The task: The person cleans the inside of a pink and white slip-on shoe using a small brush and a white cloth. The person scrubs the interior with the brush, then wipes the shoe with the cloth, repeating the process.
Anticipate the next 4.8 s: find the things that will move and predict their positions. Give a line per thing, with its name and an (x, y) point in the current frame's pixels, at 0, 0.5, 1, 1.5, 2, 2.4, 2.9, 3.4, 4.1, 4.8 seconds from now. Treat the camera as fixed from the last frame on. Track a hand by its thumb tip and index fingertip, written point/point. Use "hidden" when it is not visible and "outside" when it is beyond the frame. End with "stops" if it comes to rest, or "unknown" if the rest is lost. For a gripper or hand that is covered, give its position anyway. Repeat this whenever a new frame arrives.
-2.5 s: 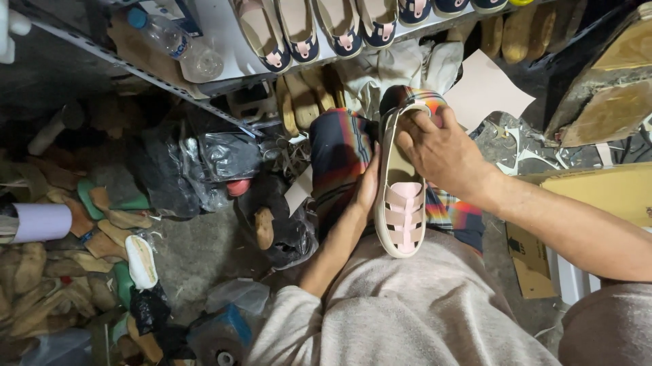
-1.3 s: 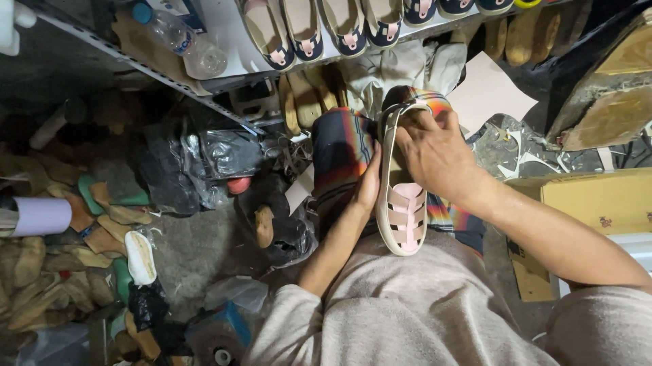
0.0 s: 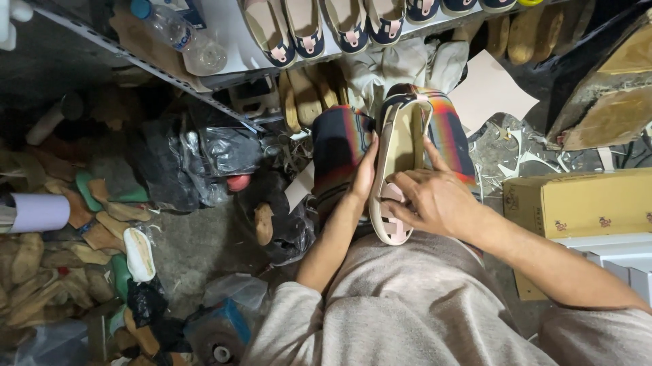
pink and white slip-on shoe: (399, 168) (399, 169) (399, 162) (399, 164) (398, 163) (394, 168) (387, 162) (405, 130) (403, 121) (397, 117)
left hand: (381, 133)/(389, 125) (386, 130)/(409, 129) (380, 123)/(381, 116) (380, 126)/(382, 118) (373, 123)/(379, 113) (380, 133)/(406, 129) (358, 132)/(390, 139) (339, 159)/(348, 128) (326, 137)/(337, 112) (318, 126)/(330, 118)
right hand: (388, 209)/(392, 184) (446, 122)/(435, 118) (434, 170)/(407, 157) (437, 173)/(398, 159) (438, 176)/(402, 164) (445, 114)/(442, 78) (443, 111)/(435, 96) (475, 105)/(474, 88) stops

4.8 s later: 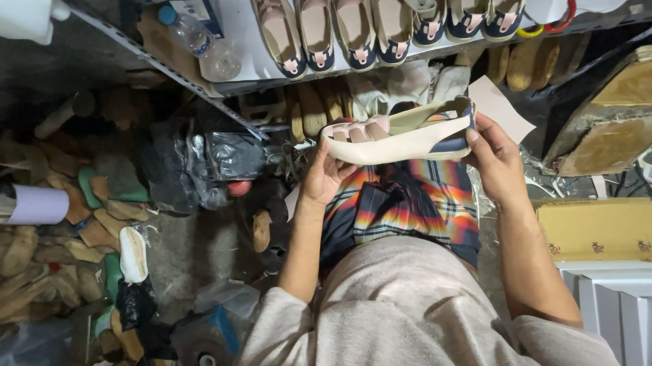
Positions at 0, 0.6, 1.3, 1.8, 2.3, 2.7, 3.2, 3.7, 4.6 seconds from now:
pink and white slip-on shoe: (399, 134) (395, 135) (392, 136) (400, 139) (396, 139) (385, 122) (381, 109) (392, 115) (381, 132)
white and beige cleaning cloth: (425, 6) (425, 6) (425, 6) (425, 6) (425, 6) (425, 6) outside (491, 19) (425, 87)
left hand: (324, 138)/(336, 131) (323, 139)/(340, 134) (316, 144)/(338, 135) (310, 142)/(348, 134) (349, 149)/(379, 151) (339, 133)/(384, 143) (344, 134)/(367, 135) (354, 140)/(380, 146) (347, 150)/(378, 159)
right hand: (472, 131)/(471, 115) (448, 143)/(464, 115) (453, 142)/(463, 110) (485, 114)/(469, 98) (464, 88)/(445, 73) (444, 33)/(439, 35) (431, 1)/(438, 21) (485, 57)/(483, 51) (439, 110)/(425, 85)

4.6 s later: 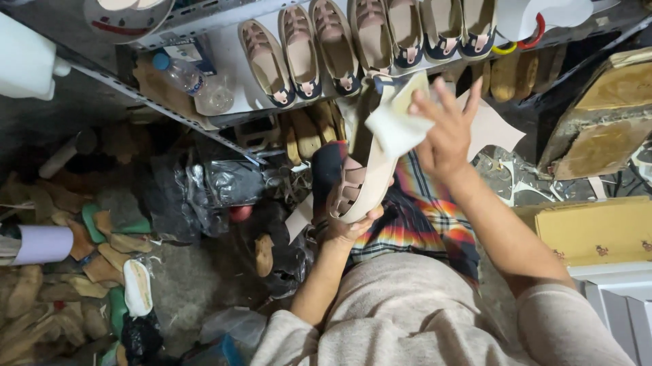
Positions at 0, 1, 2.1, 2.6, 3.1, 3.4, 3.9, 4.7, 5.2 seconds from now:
pink and white slip-on shoe: (367, 158) (381, 132) (385, 119) (382, 117) (401, 146) (405, 149) (394, 158) (394, 132) (387, 131)
white and beige cleaning cloth: (400, 117) (368, 192) (439, 121) (372, 187) (383, 151) (387, 155) (440, 106) (368, 155) (390, 201)
left hand: (336, 176)/(365, 184) (339, 164)/(368, 164) (348, 150)/(381, 145) (371, 159)/(393, 152) (379, 181)/(385, 166) (373, 185)/(377, 157) (367, 184)/(375, 159) (352, 160)/(384, 162) (344, 175)/(368, 164)
right hand: (419, 134)/(404, 111) (395, 190)/(374, 176) (442, 152)/(429, 162) (396, 201)/(381, 181) (411, 156)/(397, 147) (443, 173)/(431, 162) (461, 122)/(441, 107) (392, 157)/(380, 143) (410, 206)/(385, 192)

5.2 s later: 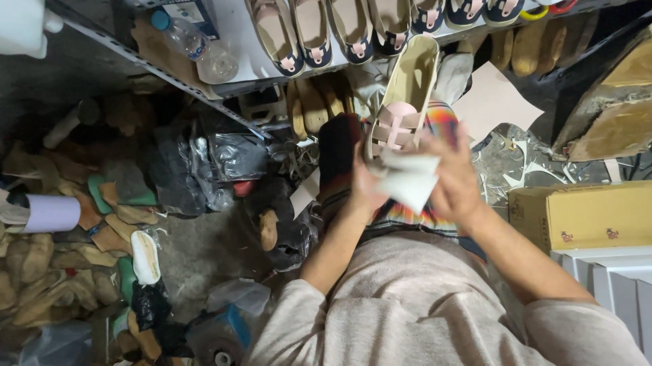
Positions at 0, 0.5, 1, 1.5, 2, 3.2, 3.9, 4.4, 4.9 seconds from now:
pink and white slip-on shoe: (403, 105) (385, 109) (391, 115) (391, 119) (408, 133) (386, 140) (382, 129) (385, 133) (387, 132)
white and beige cleaning cloth: (409, 178) (439, 138) (410, 121) (408, 136) (528, 44) (519, 10) outside stops
left hand: (355, 151)/(381, 140) (344, 140)/(374, 134) (356, 143)/(389, 146) (352, 148)/(379, 155) (355, 149)/(381, 142) (327, 122)/(350, 136) (324, 141)/(323, 130) stops
right hand: (428, 184)/(402, 169) (450, 155)/(441, 141) (440, 116)/(427, 98) (435, 140)/(423, 116) (524, 72)/(508, 75) (528, 22)/(519, 23) outside outside outside

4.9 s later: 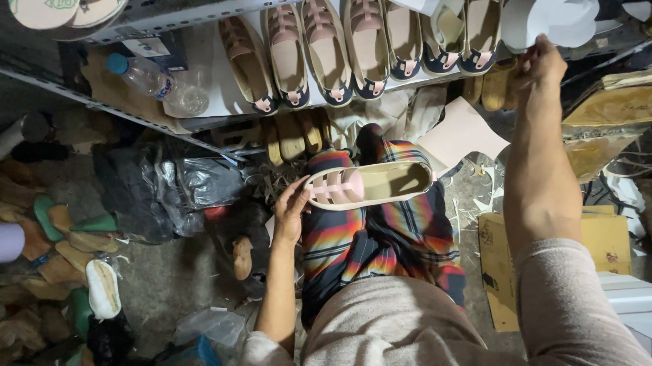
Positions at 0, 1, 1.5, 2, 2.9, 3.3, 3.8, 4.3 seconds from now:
pink and white slip-on shoe: (369, 185) (368, 185) (368, 184) (367, 184) (365, 204) stops
white curved toe insert: (555, 20) (547, 12) (556, 12) (606, 17) (384, 190) (364, 206) (358, 216) (362, 229)
left hand: (307, 191)/(307, 177) (307, 190)/(308, 176) (307, 189)/(308, 176) (307, 189)/(308, 177) (347, 207)/(357, 182) (353, 208)/(356, 206) (351, 210)/(348, 201) (365, 221)/(360, 218)
right hand: (538, 39)/(537, 43) (559, 25)/(546, 38) (561, 38)/(556, 47) (607, 45)/(590, 46) (434, 205)/(426, 210) (379, 241)/(387, 206) (379, 243)/(376, 225) (374, 258)/(371, 199)

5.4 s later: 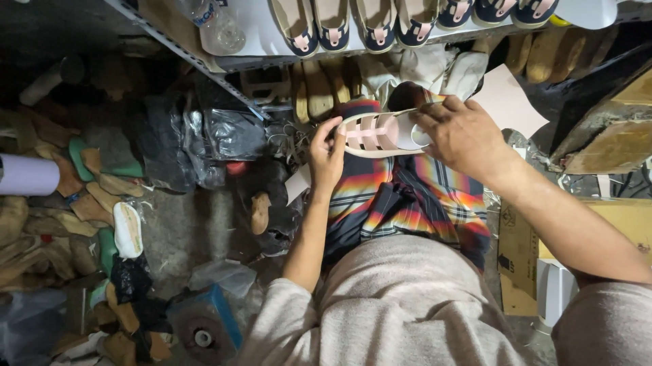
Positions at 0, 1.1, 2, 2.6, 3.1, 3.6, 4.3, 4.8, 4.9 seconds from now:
pink and white slip-on shoe: (399, 133) (401, 134) (402, 133) (402, 134) (405, 134) (407, 133) (408, 138) stops
left hand: (343, 129)/(341, 118) (337, 134)/(338, 122) (340, 137)/(336, 123) (341, 135)/(337, 123) (355, 135)/(350, 122) (412, 156)/(405, 148) (325, 129)/(346, 124) (352, 142)/(376, 138) (352, 139)/(371, 138)
right hand: (428, 152)/(417, 122) (414, 152)/(402, 127) (412, 128)/(409, 128) (411, 148)/(410, 132) (418, 126)/(421, 108) (414, 123)/(418, 114) (477, 113)/(472, 118) (458, 131)/(458, 133) (437, 155)/(446, 163)

